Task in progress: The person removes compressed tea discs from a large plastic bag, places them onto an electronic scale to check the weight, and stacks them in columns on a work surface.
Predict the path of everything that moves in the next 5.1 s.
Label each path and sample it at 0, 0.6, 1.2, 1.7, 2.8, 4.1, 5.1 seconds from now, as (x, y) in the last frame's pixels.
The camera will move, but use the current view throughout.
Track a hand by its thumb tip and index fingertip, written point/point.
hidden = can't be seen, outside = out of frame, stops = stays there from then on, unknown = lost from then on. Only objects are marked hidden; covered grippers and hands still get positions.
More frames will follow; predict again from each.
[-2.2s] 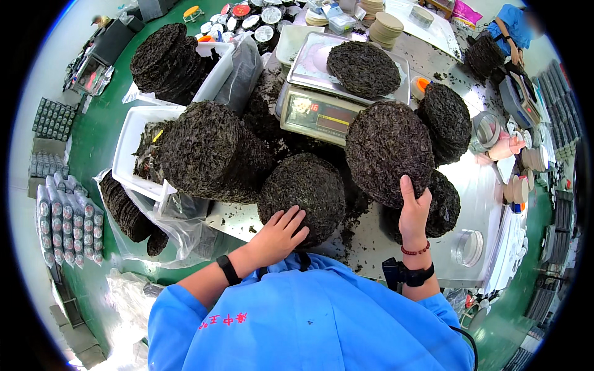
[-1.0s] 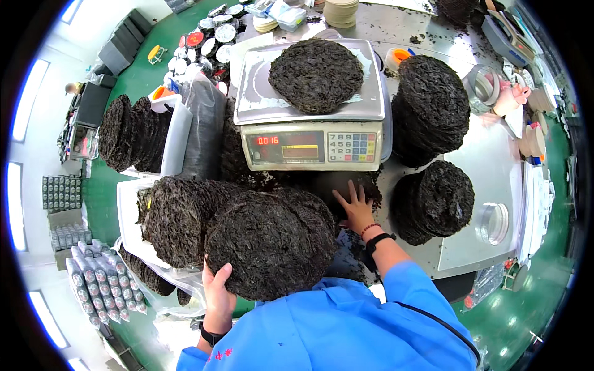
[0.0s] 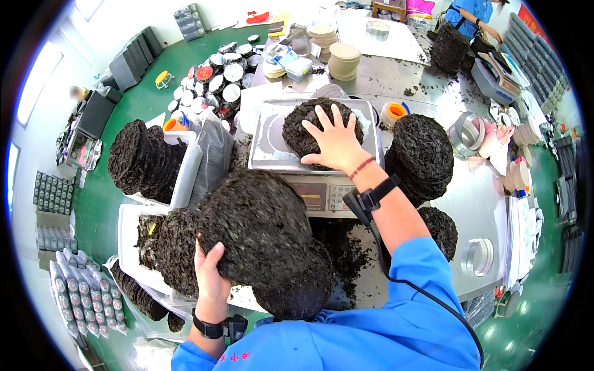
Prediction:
dark round tea disc: (321, 130) (351, 193) (429, 235) stops
dark round tea disc: (253, 227) (275, 130) (294, 137) stops
dark brittle tea disc: (295, 280) (295, 280) (295, 280) (289, 274) (293, 285) (240, 317) (271, 329)
left hand: (220, 246)/(213, 223) (238, 143)/(239, 137) (271, 285)/(256, 263) (276, 290)/(251, 270) (283, 278)/(279, 270) (225, 291)/(234, 295) (280, 307)/(280, 296)
right hand: (306, 160)/(305, 121) (356, 222)/(343, 210) (406, 264)/(424, 240) (308, 317)/(292, 288) (325, 298)/(318, 288) (312, 310)/(297, 290) (309, 306)/(294, 287)

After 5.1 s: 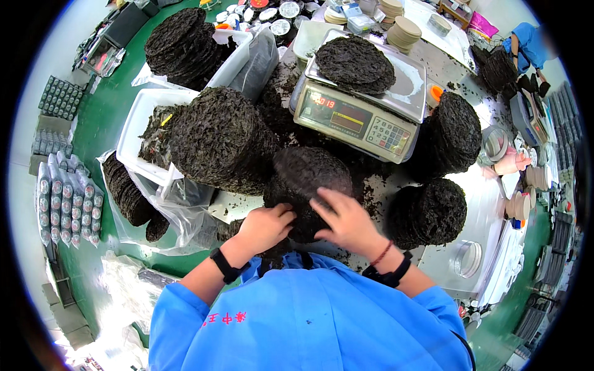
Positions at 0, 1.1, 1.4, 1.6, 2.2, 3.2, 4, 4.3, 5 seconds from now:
dark round tea disc: (355, 64) (355, 64) (355, 64) (355, 64) (394, 125) (445, 206) stops
dark brittle tea disc: (269, 250) (277, 239) (276, 236) (288, 232) (270, 226) hidden hidden hidden hidden
dark round tea disc: (313, 178) (336, 169) (367, 155) (325, 170) (308, 180) (363, 174) (339, 133) (327, 124) (368, 68)
thin dark tea disc: hidden hidden hidden hidden hidden (315, 205) (315, 205) (315, 205) (277, 176)
left hand: (285, 228)/(289, 215) (279, 205)/(277, 184) (280, 197)/(271, 167) (293, 188)/(293, 173) (276, 188)/(279, 179) (305, 177)/(299, 148) (344, 145)/(346, 140) (314, 144)/(318, 140) (175, 109)/(173, 108)
right hand: (322, 230)/(316, 202) (355, 211)/(355, 196) (420, 164)/(411, 152) (379, 151)/(374, 151) (409, 151)/(399, 128) (388, 196)/(392, 168) (354, 168)/(366, 137) (361, 135)/(367, 115) (295, 168)/(284, 140)

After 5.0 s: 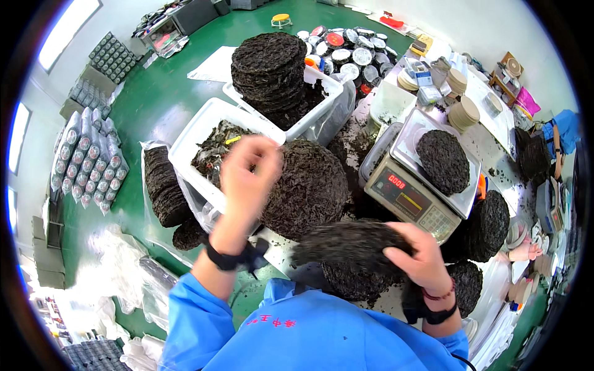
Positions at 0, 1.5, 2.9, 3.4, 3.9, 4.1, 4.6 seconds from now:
dark round tea disc: (443, 161) (443, 161) (443, 161) (443, 161) (443, 161) (445, 205) (461, 291)
thin dark tea disc: (353, 246) (452, 161) (452, 161) (452, 161) (454, 162) (453, 207) (471, 292)
dark round tea disc: hidden (361, 246) (390, 245) (375, 252) (354, 165) (398, 127) (423, 150)
left hand: (279, 155)/(277, 153) (338, 274)/(330, 244) (356, 269)/(374, 272) (355, 251)/(356, 223) (357, 188)/(341, 162) (406, 168)/(411, 144) (424, 269)/(436, 256)
right hand: (385, 255)/(382, 228) (370, 284)/(373, 269) (450, 268)/(447, 250) (421, 256)/(419, 239) (428, 194)/(442, 165) (439, 229)/(439, 210) (438, 309)/(454, 299)

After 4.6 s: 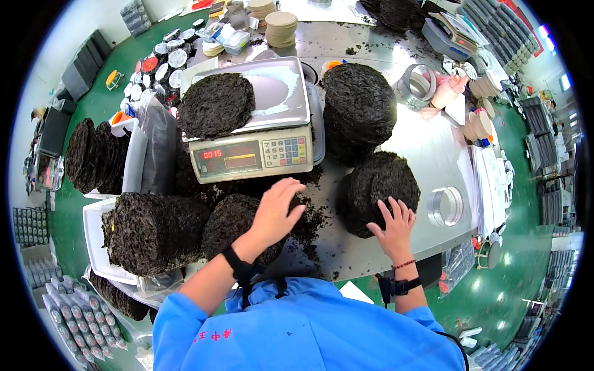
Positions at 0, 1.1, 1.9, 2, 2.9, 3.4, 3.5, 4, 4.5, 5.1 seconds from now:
thin dark tea disc: (387, 186) (391, 183) (390, 150) (390, 150) (390, 150) (390, 150) (390, 150) (390, 150) hidden hidden
dark round tea disc: (216, 105) (216, 105) (216, 105) (216, 105) (216, 105) (216, 105) (216, 105) (228, 115) (386, 141) (380, 148)
column of dark tea discs: (374, 197) (378, 186) (370, 158) stops
left hand: (301, 208)/(302, 186) (386, 154)/(381, 111) (381, 127)/(373, 92) (373, 128)/(366, 95) (274, 284)/(270, 258) (259, 265)/(256, 248) (250, 265)/(246, 249) (235, 265)/(230, 249) (235, 270)/(204, 253) (225, 271)/(216, 248)
right hand: (374, 222)/(383, 201) (390, 211)/(380, 205) (427, 184)/(426, 182) (437, 174)/(439, 168) (277, 200)/(266, 194) (219, 107)/(198, 92) (215, 110)/(199, 91) (246, 143)/(222, 128) (379, 167)/(384, 138) (264, 281)/(244, 246)

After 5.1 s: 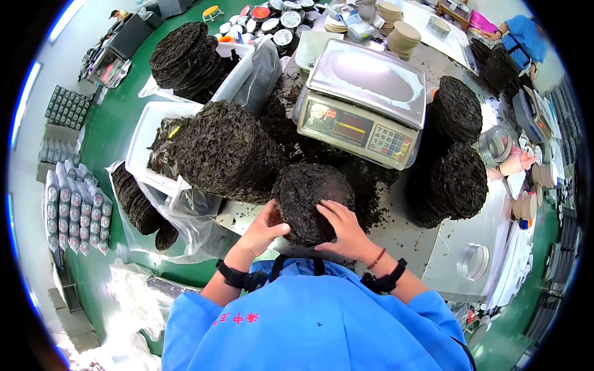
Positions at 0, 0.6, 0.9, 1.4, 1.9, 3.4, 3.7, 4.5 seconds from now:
dark round tea disc: (315, 201) (410, 164) (331, 182) (371, 78) stops
dark brittle tea disc: hidden (306, 191) (308, 219) (312, 206) (311, 203) (328, 164) (290, 141) (287, 186)
thin dark tea disc: hidden hidden hidden hidden hidden hidden (367, 143) (343, 214)
left hand: (289, 222)/(285, 198) (275, 208)/(278, 184) (285, 203)/(290, 179) (289, 225)/(268, 198) (289, 222)/(272, 191) (309, 171)/(307, 162) (296, 153)/(291, 150) (277, 193)/(278, 185)
right hand: (316, 249)/(317, 208) (433, 179)/(431, 168) (364, 167)/(368, 147) (352, 153)/(351, 132) (328, 200)/(336, 173) (350, 186)/(349, 159) (365, 152)/(370, 136) (360, 209)/(358, 199)

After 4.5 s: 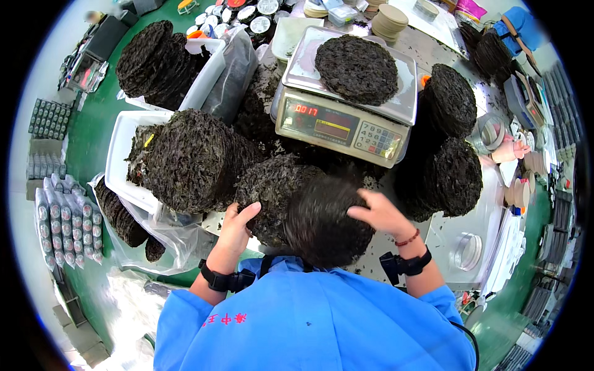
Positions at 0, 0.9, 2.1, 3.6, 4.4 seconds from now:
dark round tea disc: (356, 70) (356, 70) (356, 70) (466, 173) (461, 175)
dark brittle tea disc: (269, 193) hidden hidden (318, 39) hidden
thin dark tea disc: (330, 221) (205, 215) (233, 198) (346, 72) (349, 70)
dark round tea disc: hidden (302, 205) (364, 160) (298, 208) (298, 208)
left hand: (258, 204)/(260, 194) (171, 241)/(166, 229) (189, 222)/(187, 206) (320, 50)/(312, 44) (268, 238)/(257, 219)
right hand: (348, 216)/(345, 204) (312, 240)/(308, 217) (403, 171)/(394, 164) (448, 195)/(469, 180) (308, 246)/(299, 212)

